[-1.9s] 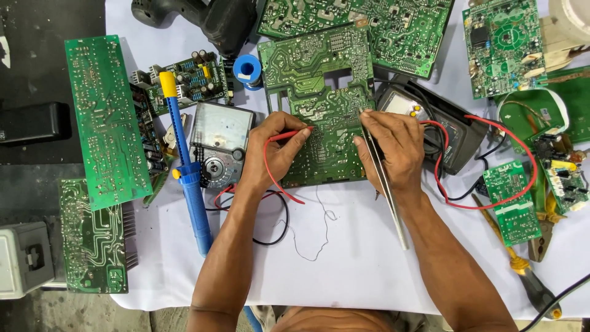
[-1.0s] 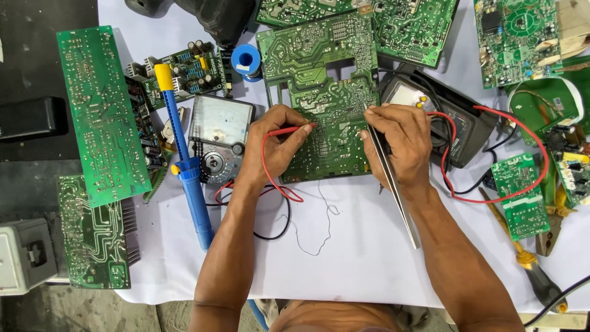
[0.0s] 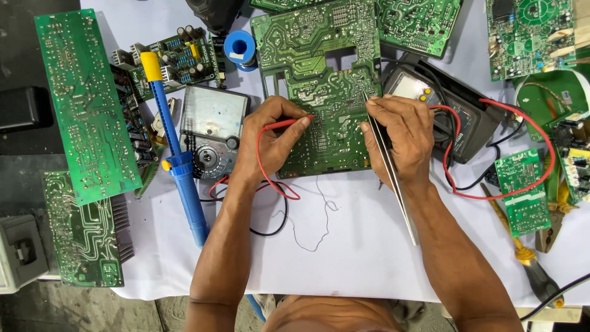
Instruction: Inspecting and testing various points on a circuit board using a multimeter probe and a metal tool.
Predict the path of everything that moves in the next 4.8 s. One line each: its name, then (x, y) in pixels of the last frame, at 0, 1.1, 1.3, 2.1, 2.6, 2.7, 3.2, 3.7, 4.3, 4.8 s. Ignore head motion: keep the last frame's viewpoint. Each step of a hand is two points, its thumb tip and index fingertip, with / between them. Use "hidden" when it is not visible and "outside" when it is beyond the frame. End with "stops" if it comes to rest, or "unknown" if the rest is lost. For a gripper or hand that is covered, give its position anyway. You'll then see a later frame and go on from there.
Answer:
long metal tweezers: (390, 170) (391, 169) (387, 169) (408, 174) (398, 171) (396, 175) (395, 170) stops

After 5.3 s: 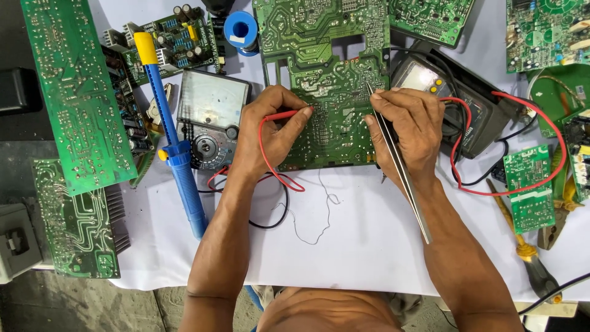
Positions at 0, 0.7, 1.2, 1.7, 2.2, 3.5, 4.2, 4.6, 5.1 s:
long metal tweezers: (398, 163) (395, 170) (402, 169) (398, 165) (404, 169) (408, 176) stops
left hand: (307, 108)/(304, 106) (308, 112)/(305, 112) (308, 116)/(305, 112) (306, 113)/(304, 109) (310, 117)/(306, 113) (311, 119)/(301, 122) (312, 120)/(310, 117) stops
right hand: (366, 111)/(371, 97) (371, 114)/(374, 104) (374, 113)/(376, 104) (373, 112)/(376, 99) (376, 113)/(381, 99) (372, 131)/(373, 117) (370, 125)/(374, 114) (376, 122)/(378, 110) (374, 130)/(375, 115)

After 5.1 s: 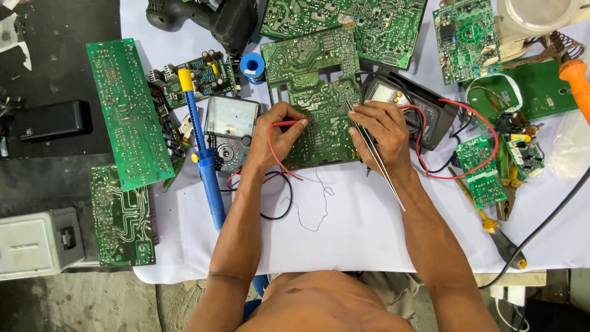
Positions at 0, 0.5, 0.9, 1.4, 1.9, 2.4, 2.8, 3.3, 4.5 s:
red multimeter probe: (288, 123) (288, 122) (287, 121) (286, 122) (291, 136) (293, 137) (290, 133) stops

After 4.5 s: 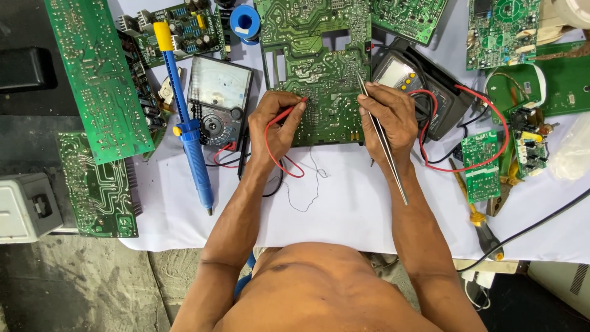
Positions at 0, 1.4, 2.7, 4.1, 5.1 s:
left hand: (303, 103)/(299, 101) (306, 106)/(302, 105) (305, 109)/(301, 107) (307, 118)/(302, 117) (291, 99)/(289, 97)
right hand: (361, 104)/(357, 97) (359, 108)/(355, 104) (352, 115)/(349, 110) (362, 107)/(359, 101) (351, 107)/(354, 94)

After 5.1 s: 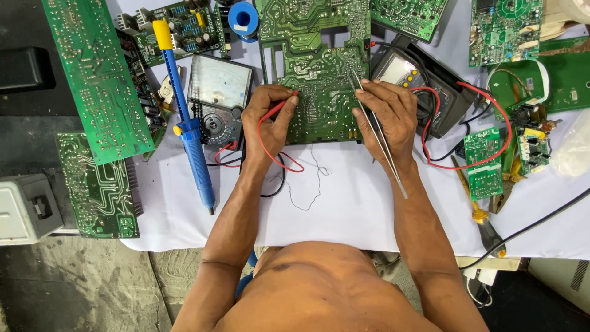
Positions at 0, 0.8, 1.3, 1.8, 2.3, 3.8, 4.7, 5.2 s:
left hand: (292, 97)/(290, 95) (298, 98)/(294, 97) (300, 102)/(295, 101) (303, 102)/(298, 101) (302, 102)/(299, 101) (301, 102)/(297, 102) (299, 103)/(296, 102) (303, 110)/(299, 111)

